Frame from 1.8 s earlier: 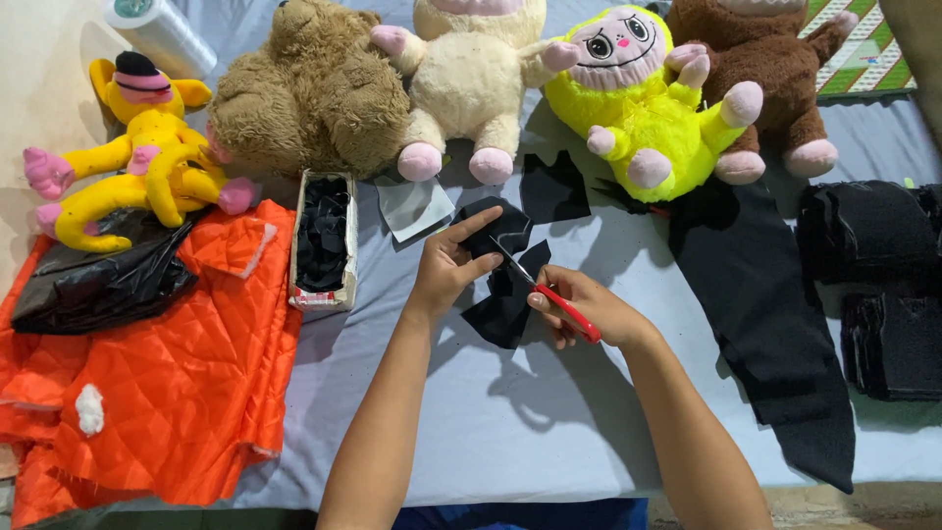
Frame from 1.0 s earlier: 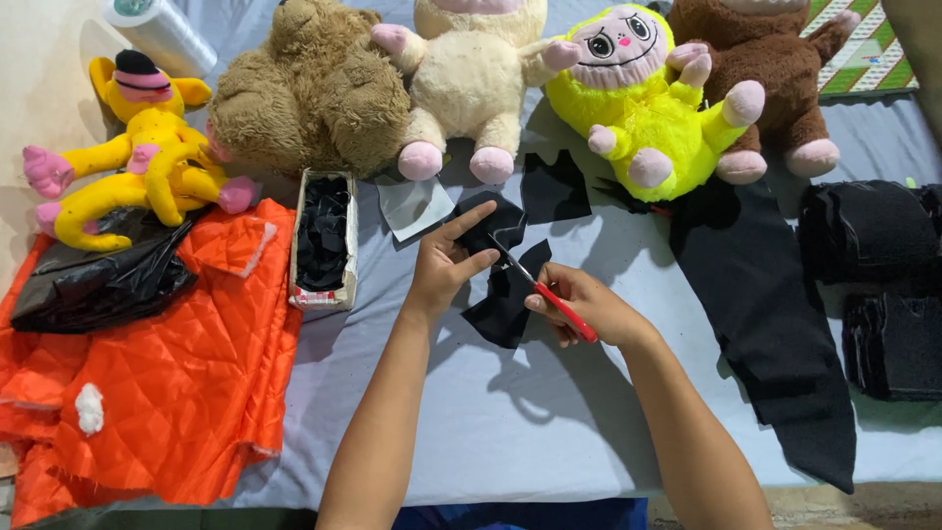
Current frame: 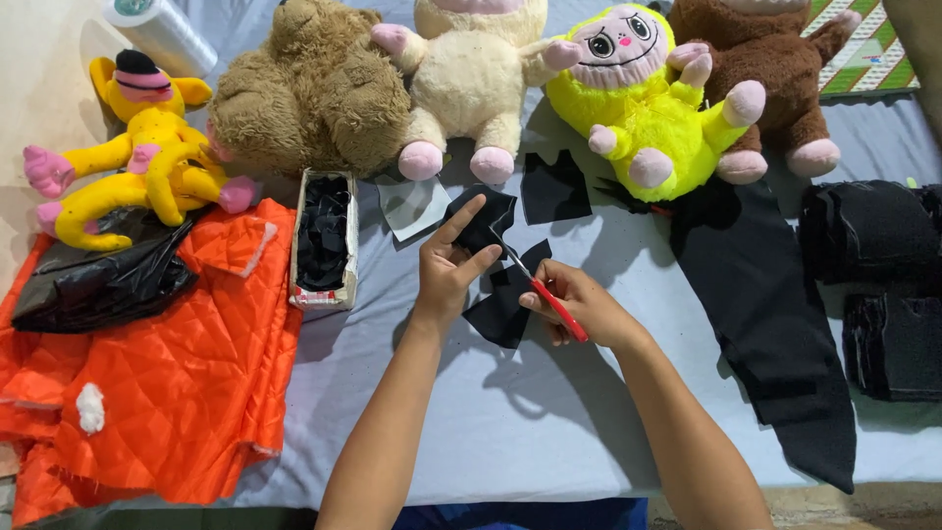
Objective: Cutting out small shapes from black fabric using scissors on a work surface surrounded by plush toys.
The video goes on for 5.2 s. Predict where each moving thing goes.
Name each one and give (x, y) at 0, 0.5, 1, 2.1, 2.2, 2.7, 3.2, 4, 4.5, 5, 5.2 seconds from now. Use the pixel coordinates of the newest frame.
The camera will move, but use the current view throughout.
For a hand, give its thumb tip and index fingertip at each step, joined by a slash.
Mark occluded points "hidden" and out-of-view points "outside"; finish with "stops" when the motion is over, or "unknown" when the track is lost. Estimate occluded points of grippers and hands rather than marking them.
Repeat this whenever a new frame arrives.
red-handled scissors: (540, 289) (533, 288) (541, 272) (568, 267) (568, 270) (572, 263) (569, 261) (554, 279) (548, 285) stops
black fabric piece with chalk outline: (483, 219) (477, 218) (469, 219) (523, 290) (523, 296) (522, 290) (526, 291) (483, 254) stops
left hand: (494, 255)/(475, 207) (491, 253)/(466, 206) (485, 241)/(460, 193) (549, 298)/(554, 251) (548, 305)/(550, 254) (536, 297)/(538, 242) (540, 314)/(553, 273) (490, 245)/(482, 213) (504, 259)/(501, 225) (505, 264)/(499, 227) (503, 266)/(498, 228)
right hand: (522, 303)/(532, 302) (512, 301)/(523, 302) (518, 279)/(528, 283) (540, 291)/(552, 273) (543, 299)/(555, 279) (545, 287)/(561, 265) (540, 285)/(556, 266) (539, 288)/(553, 278) (537, 304)/(550, 288) (529, 303)/(546, 294) (528, 303)/(543, 295)

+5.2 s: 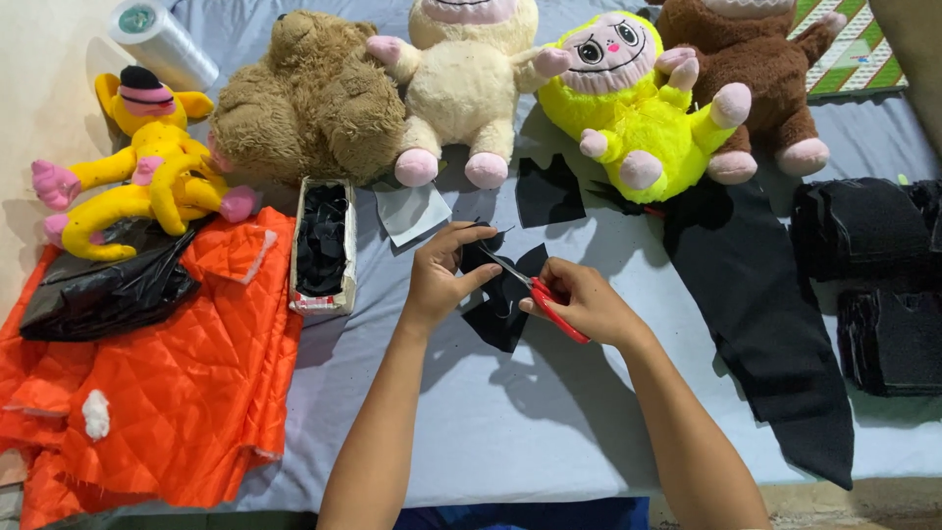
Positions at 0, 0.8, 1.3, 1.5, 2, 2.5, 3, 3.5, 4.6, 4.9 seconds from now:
left hand: (497, 268)/(491, 231) (507, 271)/(499, 234) (505, 270)/(491, 220) (504, 269)/(490, 217) (504, 268)/(488, 215) (498, 265)/(481, 213) (511, 274)/(493, 211) (506, 274)/(484, 205) (505, 282)/(478, 199) (506, 284)/(477, 198)
right hand: (523, 304)/(538, 296) (523, 301)/(537, 299) (516, 301)/(530, 298) (516, 303)/(530, 301) (511, 303)/(524, 303) (513, 303)/(525, 305) (514, 301)/(529, 302) (512, 308)/(527, 309) stops

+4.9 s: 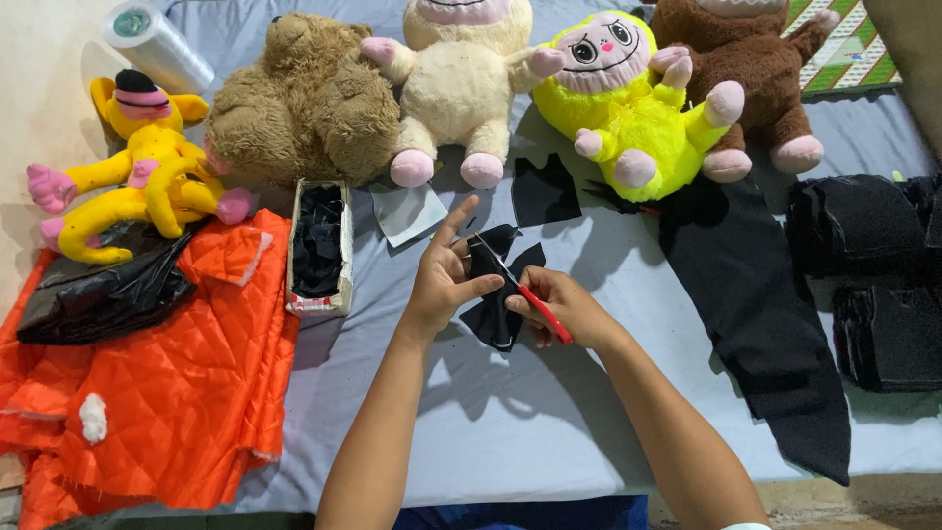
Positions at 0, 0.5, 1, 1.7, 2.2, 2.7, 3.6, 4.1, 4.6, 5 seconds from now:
red-handled scissors: (524, 291) (549, 265) (562, 255) (541, 271) (539, 293) (548, 290) (546, 295) (571, 259) (585, 244) (568, 233)
black fabric piece with chalk outline: (490, 274) (491, 277) (509, 296) (493, 292) (492, 296) (496, 299) (495, 300) (502, 313) stops
small black fabric cutout: hidden (506, 236) (532, 252) (534, 258) stops
left hand: (502, 282)/(472, 198) (508, 284)/(476, 198) (518, 287)/(506, 223) (492, 249)/(497, 241) (490, 249)/(496, 247) (500, 262)/(509, 260) (499, 261)/(507, 263) (495, 259)/(510, 271) (495, 263)/(499, 254) (486, 244)/(486, 246)
right hand: (506, 306)/(518, 309) (527, 271)/(536, 270) (524, 270)/(549, 257) (527, 266)/(540, 261) (541, 295)/(557, 294) (533, 300)/(549, 290) (537, 301)/(548, 292) (554, 263)/(576, 250) (595, 253)/(606, 235) (577, 242)/(584, 231)

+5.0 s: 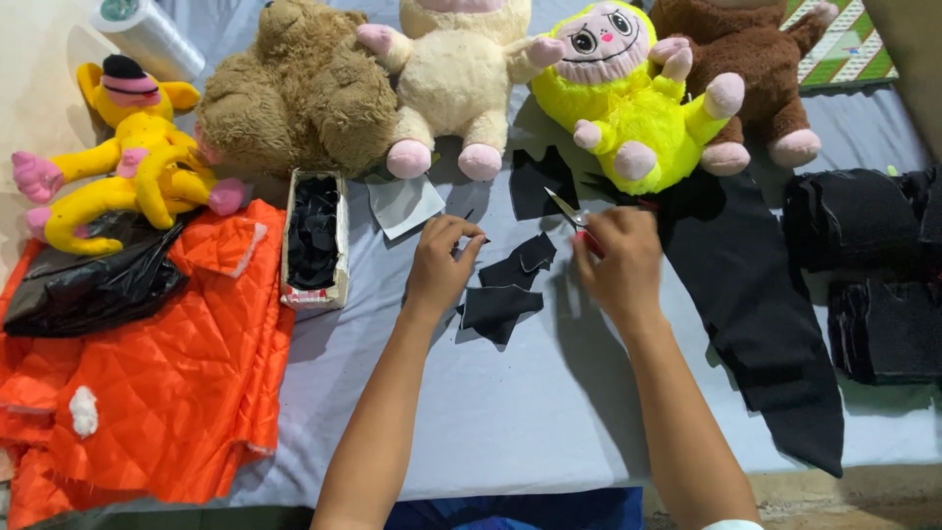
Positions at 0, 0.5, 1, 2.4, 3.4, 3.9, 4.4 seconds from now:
small black fabric cutout: (537, 252) (573, 229) (569, 227) (556, 245) stops
small black fabric snippet: (478, 240) (470, 235) (467, 218) (471, 239) hidden hidden hidden
left hand: (484, 236)/(484, 238) (476, 228)/(477, 229) (473, 232)/(471, 214) (474, 237)/(473, 236) (339, 220)/(337, 221) (358, 231)/(347, 219) (367, 226)/(370, 217)
right hand: (576, 234)/(583, 224) (587, 225)/(577, 219) (581, 224)/(572, 220) (557, 241)/(548, 233) (552, 243)/(543, 233) stops

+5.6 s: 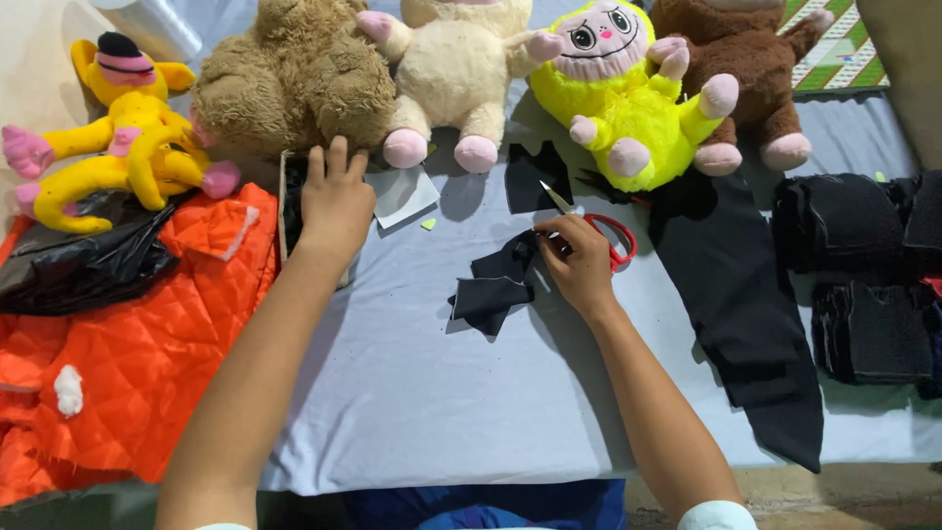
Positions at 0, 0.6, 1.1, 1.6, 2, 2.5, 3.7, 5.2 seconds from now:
small black fabric cutout: (548, 240) (547, 239) (547, 239) (546, 239) (548, 241) (547, 241) (547, 240) (509, 231)
left hand: (359, 207)/(354, 209) (354, 208)/(352, 215) (330, 188)/(328, 195) (350, 209)/(349, 211) (345, 231)/(351, 226) (311, 208)/(302, 209) (390, 214)/(342, 155) (502, 233)/(504, 216)
right hand: (542, 237)/(534, 226) (541, 237)/(532, 227) (541, 237)/(532, 226) (540, 236)/(532, 225) (540, 239)/(533, 228) (538, 238)/(532, 227) (540, 234)/(531, 228) (517, 252)/(505, 219)

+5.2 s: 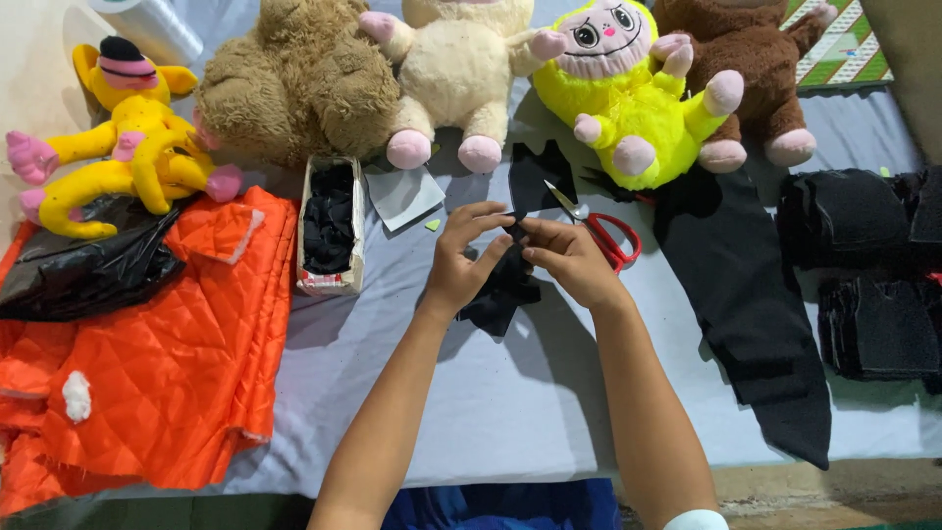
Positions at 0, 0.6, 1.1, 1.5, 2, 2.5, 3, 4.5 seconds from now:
red-handled scissors: (590, 224) (590, 224) (590, 224) (590, 224) (584, 224) (530, 249) (527, 273) (542, 221)
small black fabric cutout: (517, 231) (504, 238) (486, 231) (513, 240) (490, 224) (453, 203) (476, 234) (474, 210)
left hand: (511, 233)/(513, 217) (505, 239)/(517, 241) (483, 219)/(488, 206) (512, 252)/(510, 208) (485, 233)/(495, 215) (452, 209)/(451, 182) (471, 247)/(482, 219) (467, 221)/(472, 198)
right hand: (524, 252)/(512, 219) (522, 268)/(506, 210) (521, 261)/(510, 212) (522, 240)/(509, 214) (593, 249)/(606, 236) (530, 251)/(522, 243) (523, 292)/(531, 292) (534, 234)/(539, 220)

